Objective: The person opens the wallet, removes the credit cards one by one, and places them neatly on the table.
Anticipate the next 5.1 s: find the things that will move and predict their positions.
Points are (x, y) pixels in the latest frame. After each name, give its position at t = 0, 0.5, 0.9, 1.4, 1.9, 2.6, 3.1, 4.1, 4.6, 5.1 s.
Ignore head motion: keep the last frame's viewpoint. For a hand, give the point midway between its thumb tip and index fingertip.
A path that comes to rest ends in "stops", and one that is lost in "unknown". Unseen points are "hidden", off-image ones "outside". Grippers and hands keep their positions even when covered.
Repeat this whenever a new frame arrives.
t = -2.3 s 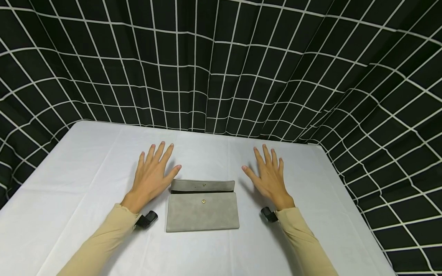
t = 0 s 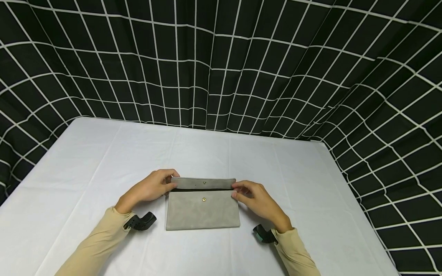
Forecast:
grey leather wallet: (203, 204) (201, 201) (199, 197) (199, 197) (200, 199) (199, 217) stops
left hand: (183, 183) (181, 178) (180, 174) (176, 177) (180, 190) (180, 207) (179, 211) (173, 218) stops
right hand: (236, 192) (235, 193) (234, 190) (235, 190) (235, 187) (234, 189) (232, 190) (229, 193) (225, 199) (219, 207)

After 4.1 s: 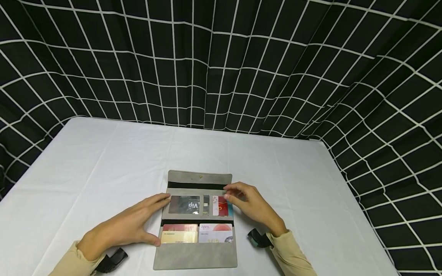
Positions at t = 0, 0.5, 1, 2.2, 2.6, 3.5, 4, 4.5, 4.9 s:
right hand: (228, 194) (224, 199) (217, 208) (219, 210) (220, 208) (222, 208) (225, 207) stops

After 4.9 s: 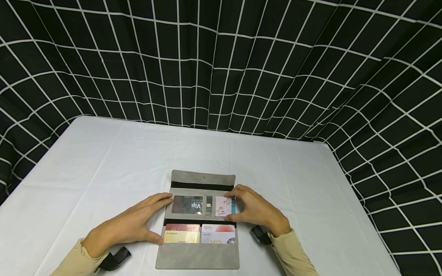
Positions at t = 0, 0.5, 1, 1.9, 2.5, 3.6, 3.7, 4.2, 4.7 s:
pink floral card: (223, 206) (224, 207) (225, 207) (230, 208) (237, 198) (250, 185) (254, 184) (265, 181) (264, 174)
right hand: (229, 208) (230, 208) (230, 203) (241, 205) (248, 199) (263, 184) (266, 182) (277, 178) (277, 170)

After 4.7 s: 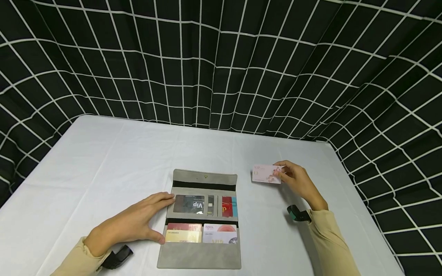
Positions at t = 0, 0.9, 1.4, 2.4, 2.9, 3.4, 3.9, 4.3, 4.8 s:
pink floral card: (267, 174) (261, 162) (261, 158) stops
right hand: (279, 170) (272, 158) (272, 154) (273, 155) (268, 159) (265, 162) (260, 168) (257, 172) (250, 175)

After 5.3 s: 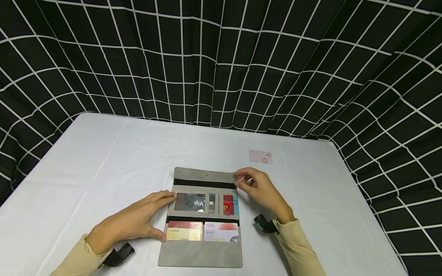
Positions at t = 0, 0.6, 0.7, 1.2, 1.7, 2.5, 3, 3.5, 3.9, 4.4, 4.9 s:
black VIP card: (200, 202) (200, 202) (200, 202) (200, 202) (200, 202) (200, 202) (200, 202) (203, 203) (208, 203) (208, 203) (212, 203)
right hand: (239, 180) (224, 192) (223, 192) (217, 200) (214, 206) (215, 206) (215, 206) (219, 206) (224, 205) (222, 206) (226, 204)

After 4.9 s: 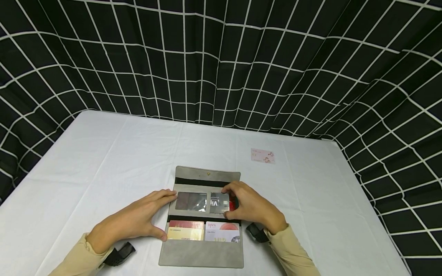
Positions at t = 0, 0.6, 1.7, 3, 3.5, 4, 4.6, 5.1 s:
black VIP card: (214, 202) (217, 202) (223, 202) (229, 199) (236, 191) (245, 185) (256, 179) (265, 174)
right hand: (228, 204) (230, 204) (231, 200) (239, 196) (247, 188) (256, 183) (267, 178) (277, 172)

